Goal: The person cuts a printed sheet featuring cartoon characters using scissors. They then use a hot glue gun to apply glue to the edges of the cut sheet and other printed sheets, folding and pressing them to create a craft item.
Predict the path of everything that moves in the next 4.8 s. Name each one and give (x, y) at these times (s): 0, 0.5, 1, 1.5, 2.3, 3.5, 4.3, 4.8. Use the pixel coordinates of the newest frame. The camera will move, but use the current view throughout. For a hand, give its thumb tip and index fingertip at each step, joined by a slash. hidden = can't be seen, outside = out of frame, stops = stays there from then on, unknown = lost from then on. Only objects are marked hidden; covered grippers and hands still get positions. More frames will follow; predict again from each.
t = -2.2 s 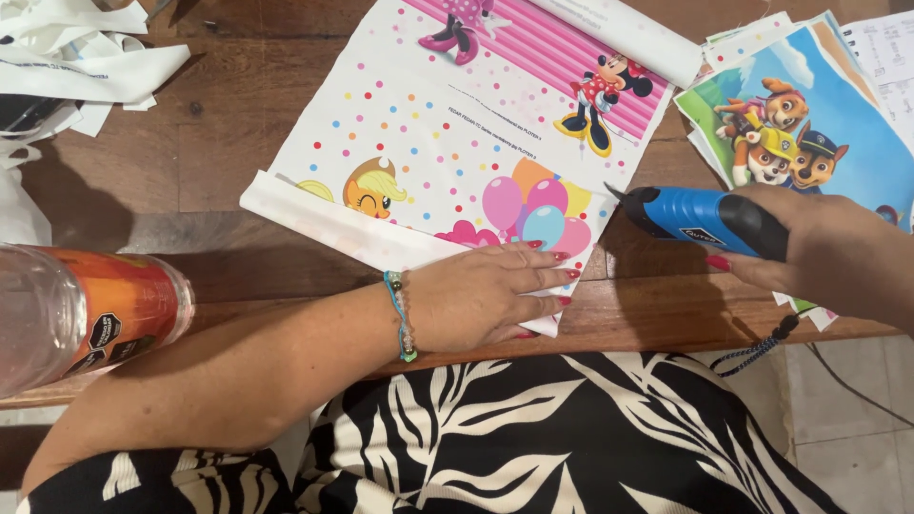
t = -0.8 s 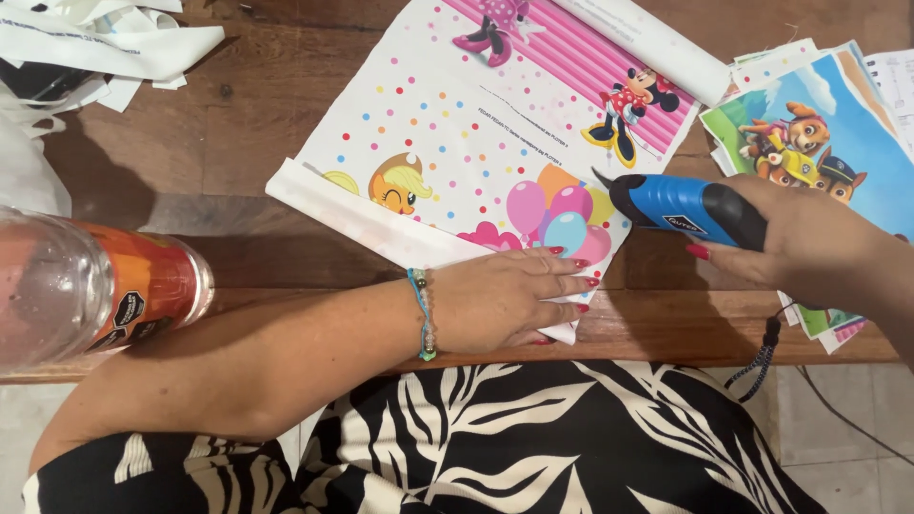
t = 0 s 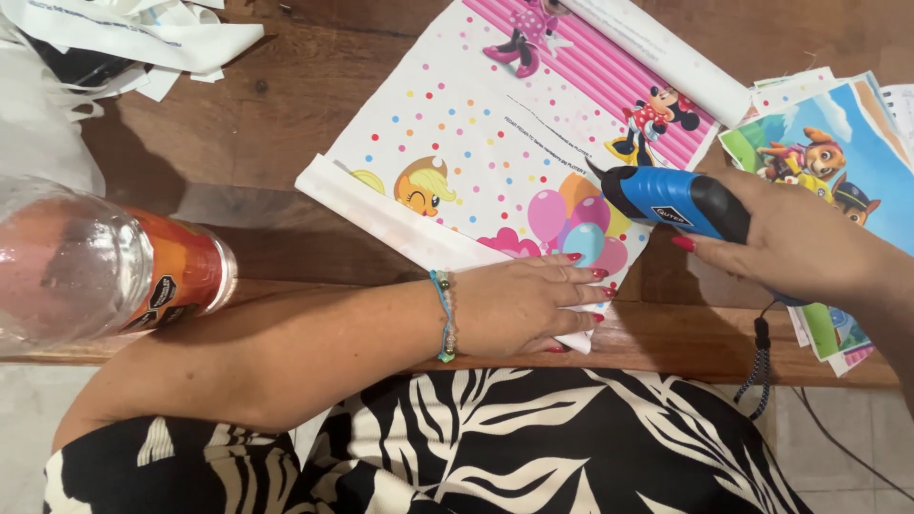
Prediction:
blue and black electric cutter: (680, 200) (656, 182) (627, 157) (598, 133) (548, 94) outside (641, 109) (620, 121)
left hand: (564, 346)/(597, 321) (565, 347)/(599, 321) (567, 345)/(599, 321) (567, 347)/(599, 321) (568, 345)/(598, 321) (571, 346)/(606, 318) (520, 172)/(523, 146) (523, 239)/(530, 217)
right hand: (690, 246)/(698, 197) (673, 227)/(685, 177) (638, 200)/(649, 158) (609, 177)/(625, 134) (560, 139)/(572, 98) (488, 49)/outside (626, 155)/(670, 84) (618, 174)/(643, 97)

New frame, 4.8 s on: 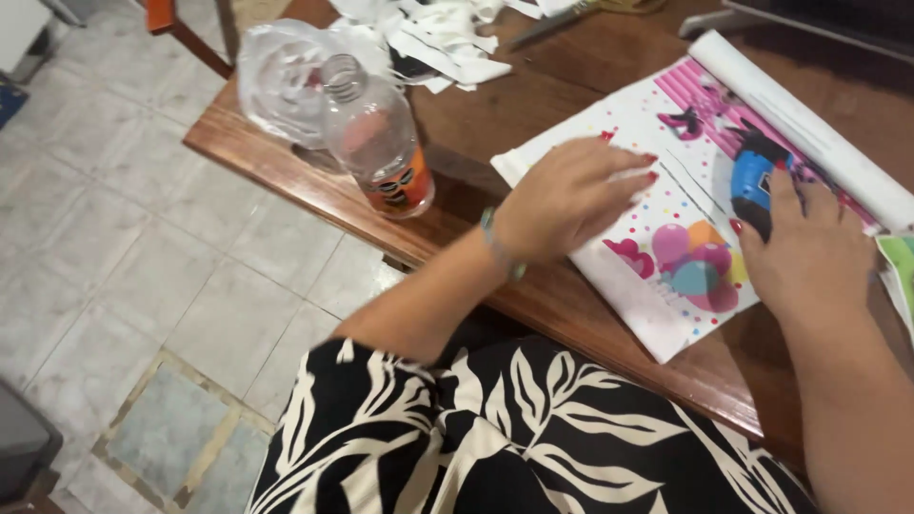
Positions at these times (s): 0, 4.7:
clear bottle with orange label: (377, 143) outside
left hand: (634, 201)/(644, 184) outside

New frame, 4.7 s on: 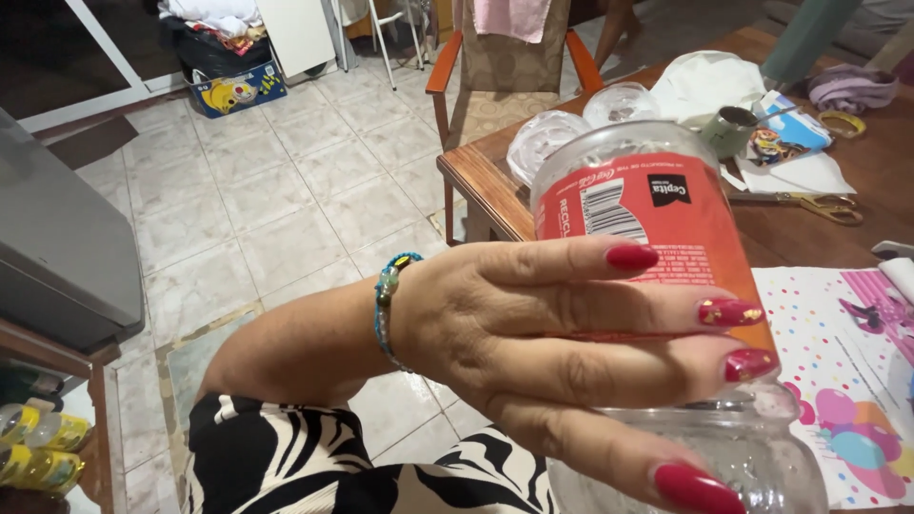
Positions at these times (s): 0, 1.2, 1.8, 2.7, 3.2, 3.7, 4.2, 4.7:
pony and balloons printed sheet: (843, 393) (843, 393) (843, 393) (843, 393) (843, 393) (831, 402) (830, 426) (795, 311)
clear bottle with orange label: (660, 314) (549, 183) (634, 189) stops
left hand: (629, 418)/(710, 485) (562, 212)/(511, 146) (685, 308)/(668, 308) (727, 317)/(676, 343) (817, 375)/(834, 369) (831, 407)/(850, 393) (839, 416)/(854, 429) (737, 282)/(737, 269)

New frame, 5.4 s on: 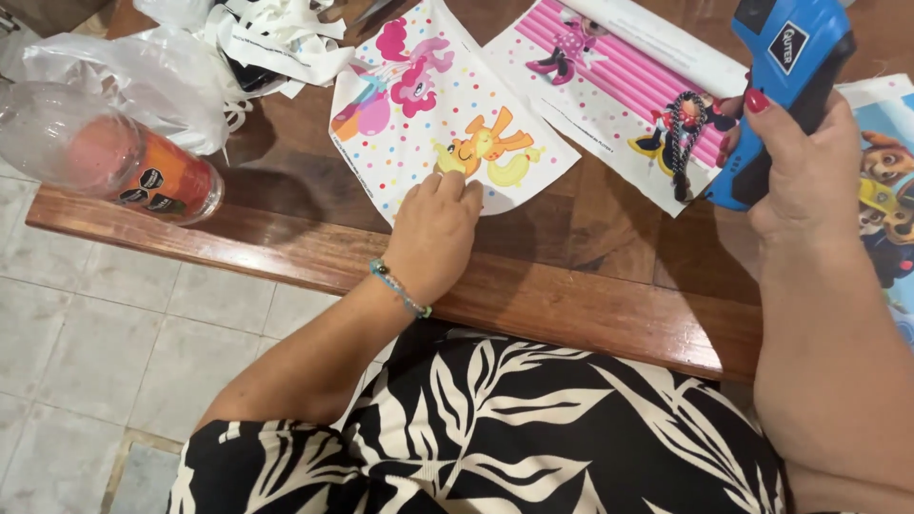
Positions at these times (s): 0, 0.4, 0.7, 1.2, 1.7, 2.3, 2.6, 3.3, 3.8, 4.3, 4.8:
blue and black electric cutter: (783, 86) (751, 162) (738, 293) (699, 267) (677, 256) (681, 255) (680, 253) (669, 244) (648, 225) (630, 210) (615, 190)
pony and balloons printed sheet: (443, 121) (456, 151) (450, 174) (436, 177) (425, 176) stops
left hand: (454, 214)/(466, 213) (493, 265)/(516, 233) (524, 297)/(527, 242) (449, 291)/(434, 233) (442, 287)/(435, 248) (443, 287)/(437, 252) stops
right hand: (750, 94)/(786, 80) (725, 202)/(738, 172) (741, 343)/(757, 322) (705, 314)/(726, 298) (679, 297)/(702, 287) (687, 300)/(707, 251) (682, 298)/(706, 267) (675, 292)/(694, 259) (649, 268)/(669, 241) (633, 252)/(651, 244) (617, 229)/(646, 219)

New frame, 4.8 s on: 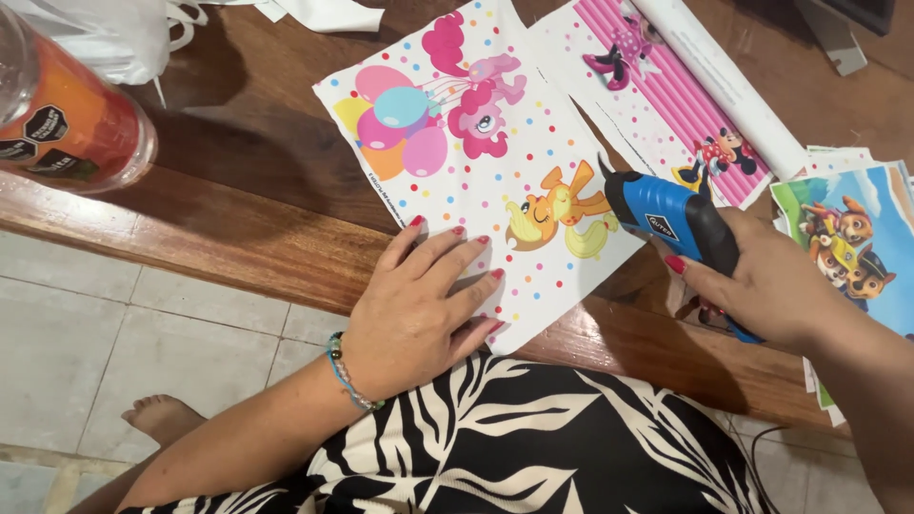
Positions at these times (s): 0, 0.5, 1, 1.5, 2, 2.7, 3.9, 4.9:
blue and black electric cutter: (674, 220) (664, 195) (649, 171) (635, 139) (618, 113) (594, 74) outside (710, 97)
left hand: (496, 320)/(495, 278) (494, 322)/(492, 282) (502, 325)/(490, 280) (499, 329)/(491, 281) (499, 328)/(487, 281) (499, 329)/(485, 282) (502, 332)/(489, 278) (526, 322)/(525, 245)
right hand: (677, 264)/(697, 254) (667, 243)/(691, 218) (655, 219)/(678, 194) (641, 186)/(663, 168) (623, 160)/(642, 137) (599, 119)/(618, 105) outside (664, 153)/(663, 150)

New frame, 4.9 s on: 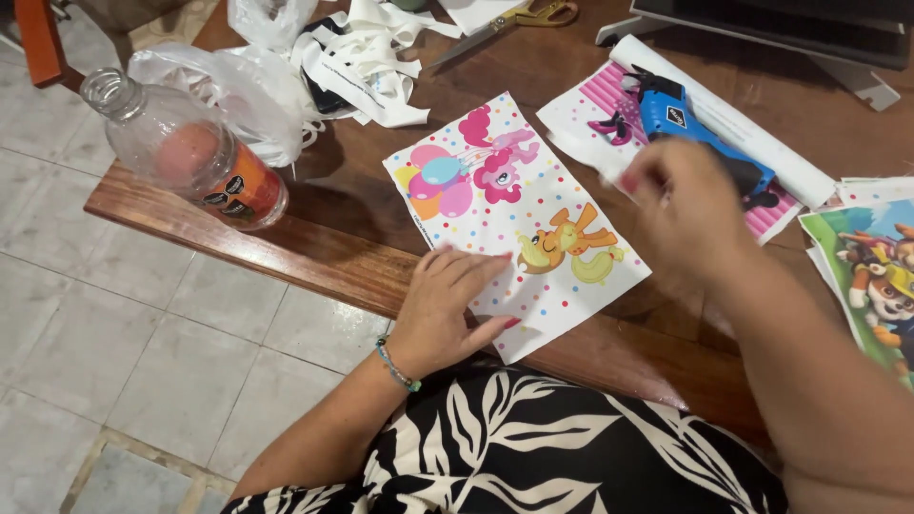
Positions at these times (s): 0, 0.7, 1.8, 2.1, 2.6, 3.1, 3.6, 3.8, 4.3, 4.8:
pony and balloons printed sheet: (514, 221) (514, 221) (526, 243) (525, 245) (525, 246) (527, 226) (524, 222) (524, 225) (523, 239) (534, 268)
left hand: (514, 322)/(511, 260) (482, 248)/(469, 200) (453, 248)/(431, 216) (444, 235)/(432, 237) (429, 230)/(425, 222) (446, 232)/(437, 218) (448, 231)/(436, 212) (446, 232)/(437, 212) (449, 233)/(444, 231) (460, 257)/(451, 253)
right hand: (632, 188)/(630, 186) (688, 255)/(676, 247) (603, 264)/(617, 239) (612, 264)/(617, 257) (605, 271)/(618, 259) (604, 229)/(618, 232) (615, 226)/(618, 226) (626, 244)/(624, 239) (610, 291)/(617, 284) (605, 323)/(614, 312)

